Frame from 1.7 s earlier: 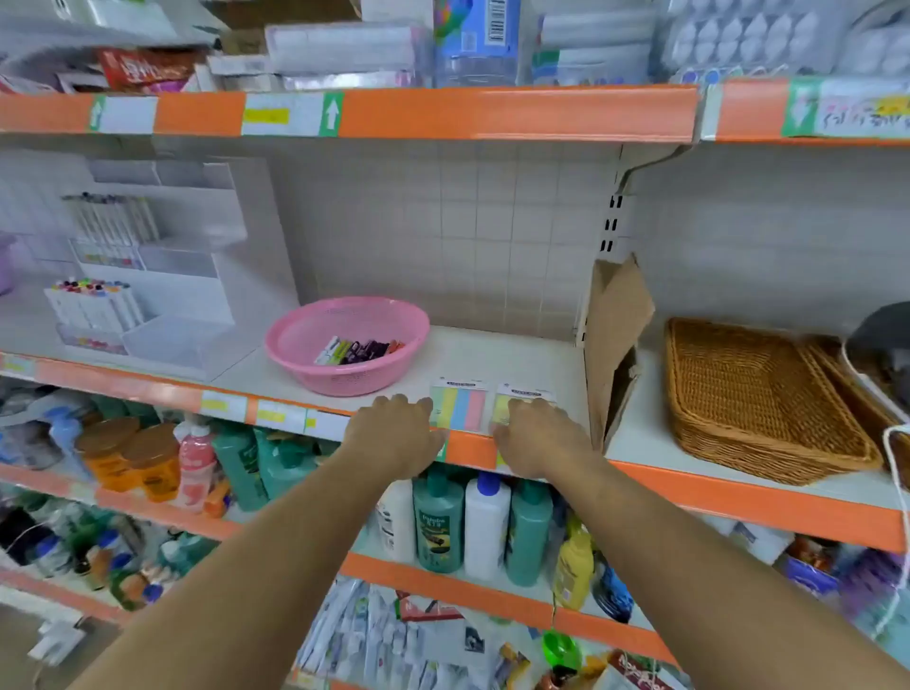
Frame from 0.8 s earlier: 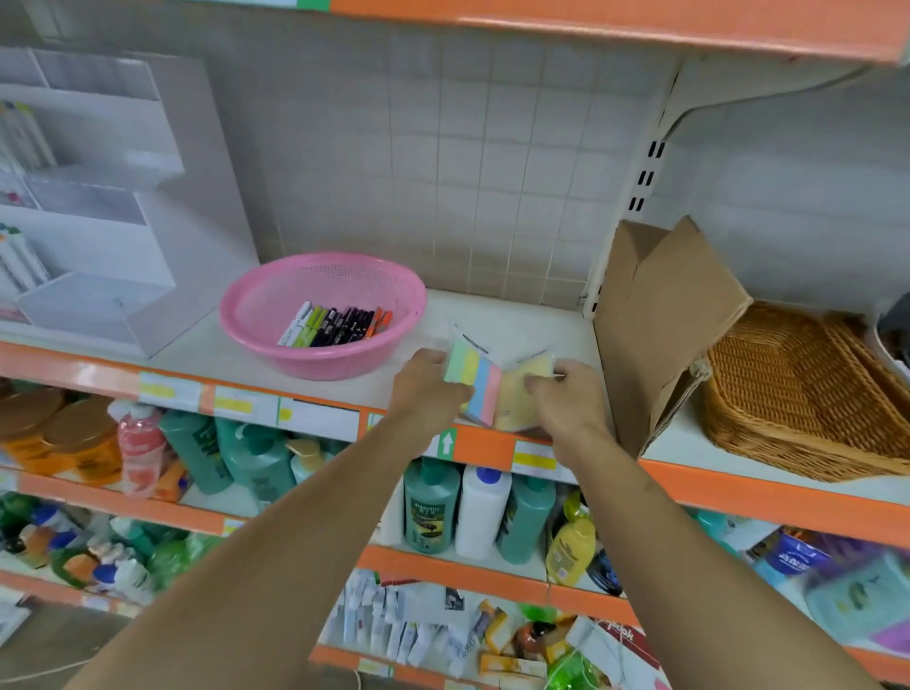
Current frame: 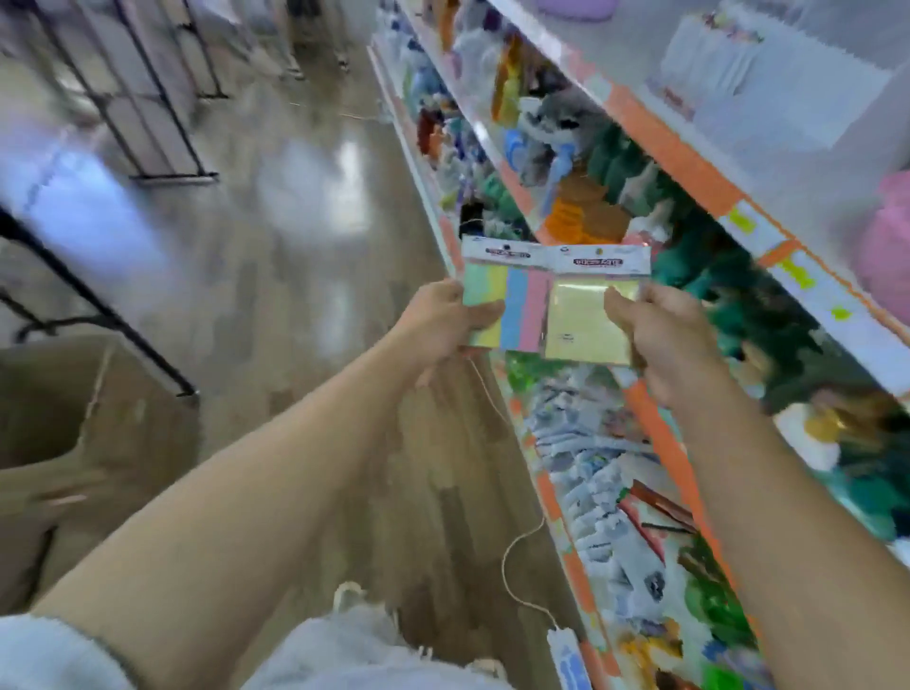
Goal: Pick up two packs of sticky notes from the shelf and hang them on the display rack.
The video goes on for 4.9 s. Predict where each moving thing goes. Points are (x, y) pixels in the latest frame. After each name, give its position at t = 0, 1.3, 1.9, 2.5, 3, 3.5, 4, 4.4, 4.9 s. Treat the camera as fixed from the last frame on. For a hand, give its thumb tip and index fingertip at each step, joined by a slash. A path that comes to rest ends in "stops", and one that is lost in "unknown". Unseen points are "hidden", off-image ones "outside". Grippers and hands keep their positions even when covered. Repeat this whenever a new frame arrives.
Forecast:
striped sticky note pack: (505, 296) (41, 131) (103, 45) outside outside outside outside outside outside
yellow sticky note pack: (594, 306) (117, 93) (164, 27) outside outside outside outside outside outside
left hand: (502, 310)/(503, 304) (51, 144)/(49, 140) (108, 56)/(98, 47) outside outside outside outside outside outside
right hand: (602, 294)/(600, 297) (130, 99)/(114, 83) (171, 22)/(171, 20) outside outside outside outside outside outside

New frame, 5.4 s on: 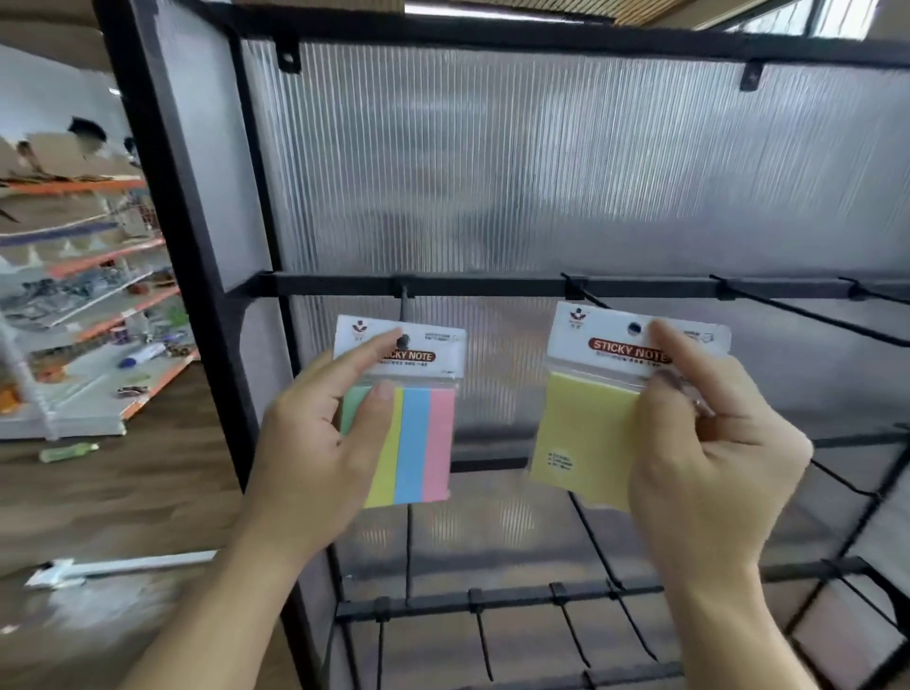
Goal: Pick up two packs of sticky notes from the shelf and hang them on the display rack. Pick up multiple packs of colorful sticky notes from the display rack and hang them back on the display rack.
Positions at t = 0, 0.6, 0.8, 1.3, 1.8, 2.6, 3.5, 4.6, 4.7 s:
striped sticky note pack: (398, 411) (444, 399) (429, 374) (420, 334) (435, 344) hidden hidden hidden hidden
yellow sticky note pack: (619, 407) (665, 412) (617, 371) (590, 338) (583, 365) hidden hidden hidden hidden
left hand: (389, 380)/(404, 333) (406, 378)/(422, 330) (404, 356)/(414, 310) (391, 346)/(391, 322) (271, 587)/(218, 511) unknown
right hand: (667, 373)/(660, 324) (680, 377)/(678, 330) (631, 343)/(618, 309) (606, 350)/(600, 287) (396, 521)/(384, 441) unknown

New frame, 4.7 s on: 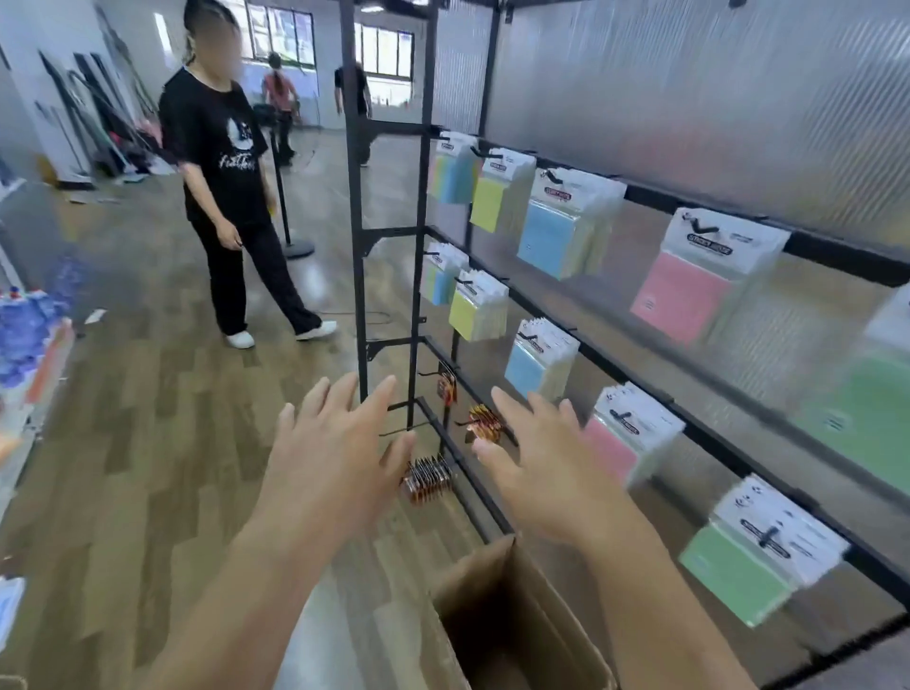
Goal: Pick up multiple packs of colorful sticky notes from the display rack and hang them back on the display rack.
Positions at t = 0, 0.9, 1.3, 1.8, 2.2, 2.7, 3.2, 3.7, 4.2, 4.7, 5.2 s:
stack of striped sticky note packs: (452, 168) (452, 168) (452, 168) (438, 162) (403, 150) (376, 156) (388, 248) (407, 375) outside hidden hidden
left hand: (411, 421)/(392, 360) (392, 225)/(400, 203) (429, 201)/(434, 178) (432, 171)/(434, 164) (399, 142)/(420, 142) (365, 152)/(393, 149) (378, 240)/(417, 261) (397, 374)/(448, 385) outside unknown
right hand: (480, 430)/(494, 375) (407, 235)/(433, 215) (431, 189)/(485, 172) (425, 176)/(459, 174) (393, 155)/(425, 158) (369, 154)/(404, 162) (384, 239)/(405, 254) (411, 363)/(440, 376) outside unknown

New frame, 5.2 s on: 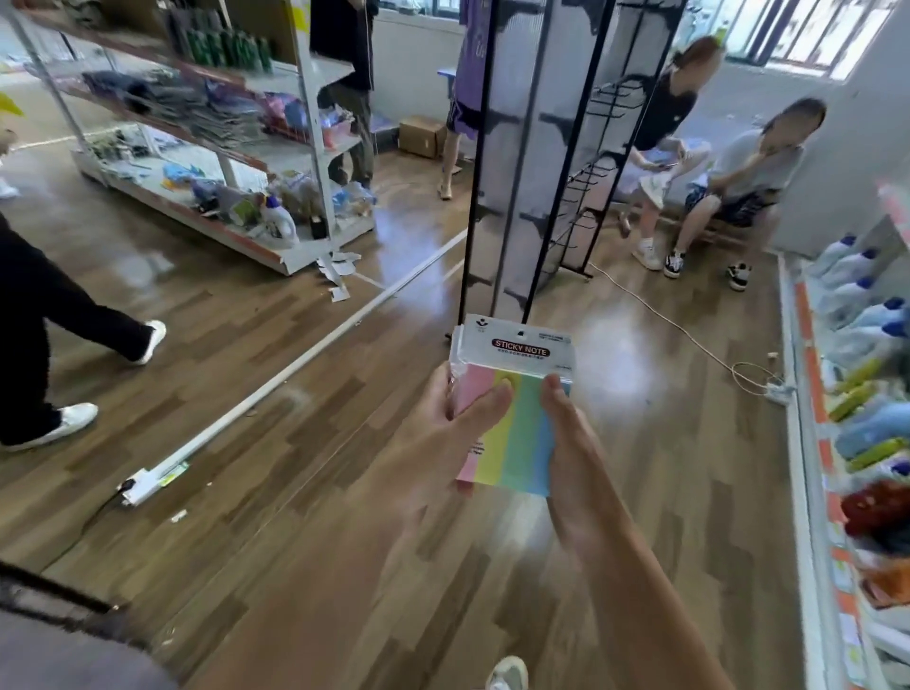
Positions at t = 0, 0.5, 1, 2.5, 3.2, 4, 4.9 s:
stack of striped sticky note packs: (512, 407) (618, 220) (627, 135) (643, 56) stops
striped sticky note pack: hidden hidden hidden hidden (681, 22) (673, 22) outside
left hand: (510, 394)/(505, 378) (619, 192)/(606, 215) (607, 113)/(615, 133) (641, 43)/(621, 56) (646, 46)/(624, 57) stops
right hand: (544, 387)/(502, 385) (640, 206)/(607, 216) (641, 112)/(620, 132) (644, 42)/(635, 54) (677, 18)/(666, 20) (666, 20)/(663, 6) (617, 33)/(610, 18)

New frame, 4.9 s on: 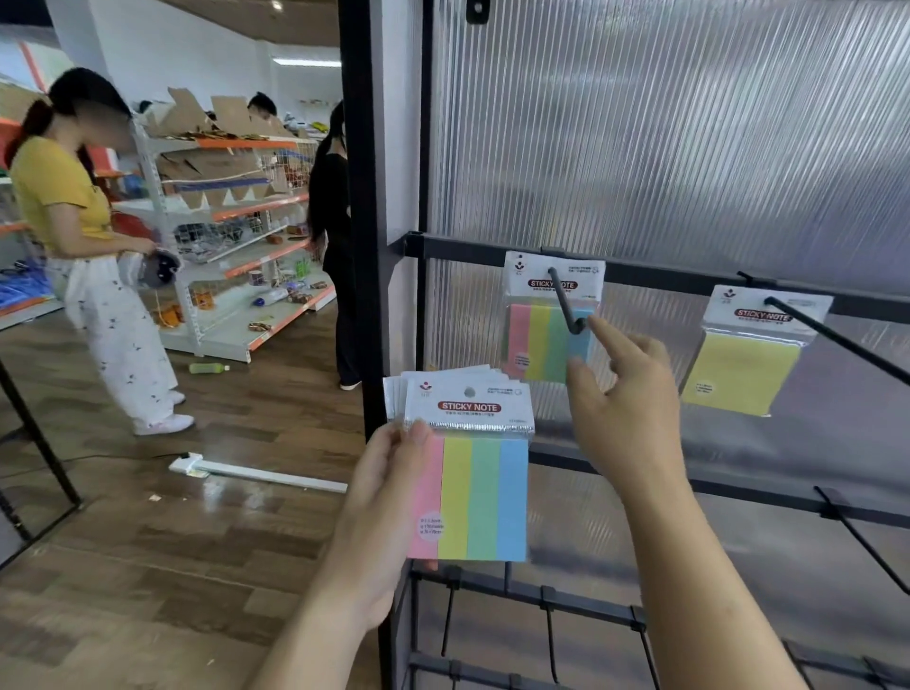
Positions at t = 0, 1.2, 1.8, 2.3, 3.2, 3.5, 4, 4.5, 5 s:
stack of striped sticky note packs: (465, 467) (442, 457) (453, 451) (440, 451) (512, 454) (475, 456) (478, 461) (473, 448) (449, 437)
striped sticky note pack: hidden (550, 420) (573, 405) (551, 337) (562, 308) (562, 308) (562, 308) (562, 308) hidden
striped sticky note pack: hidden hidden hidden hidden hidden (560, 439) (583, 397) (566, 382) (552, 340)
left hand: (416, 434)/(449, 421) (407, 412)/(454, 414) (408, 415)/(451, 415) (389, 416)/(425, 417) (449, 414)/(489, 418) (457, 411)/(504, 418) (448, 417)/(486, 419) (435, 420)/(468, 415) (412, 410)/(439, 412)
right hand: (577, 351)/(591, 307) (591, 419)/(591, 367) (618, 385)/(618, 332) (582, 326)/(581, 286) (544, 436)/(546, 388) (579, 418)/(621, 332) (616, 379)/(606, 337) (601, 352)/(588, 313) (591, 306)/(579, 290)

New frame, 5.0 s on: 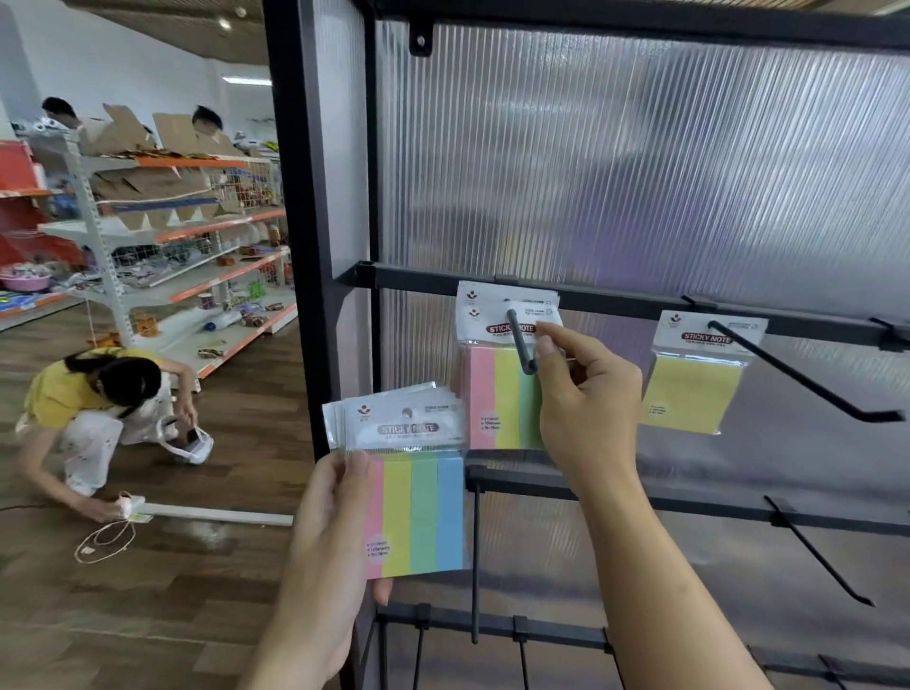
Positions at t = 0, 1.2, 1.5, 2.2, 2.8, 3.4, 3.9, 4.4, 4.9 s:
stack of striped sticky note packs: (405, 484) (431, 469) (415, 492) (403, 474) (417, 472) (407, 474) (394, 478) (404, 476) (387, 478)
striped sticky note pack: (509, 373) (512, 321) (512, 321) (512, 321) hidden hidden hidden hidden hidden
striped sticky note pack: hidden (478, 499) (511, 470) (528, 419) (503, 360) (500, 326) (500, 326) (500, 326) hidden
striped sticky note pack: hidden hidden hidden hidden hidden (457, 484) (505, 458) (528, 458) (511, 386)
left hand: (363, 458)/(395, 455) (396, 452)/(438, 449) (398, 454)/(439, 460) (353, 455)/(396, 451) (366, 447)/(405, 438) (382, 459)/(425, 461) (379, 459)/(416, 458) (366, 456)/(408, 458) (337, 458)/(380, 454)
right hand: (546, 337)/(534, 320) (510, 473)/(508, 438) (550, 463)/(597, 390) (568, 404)/(561, 339) (538, 366)/(538, 320) (483, 459)/(484, 435) (559, 433)/(614, 359) (574, 420)/(579, 371) (547, 363)/(538, 330)

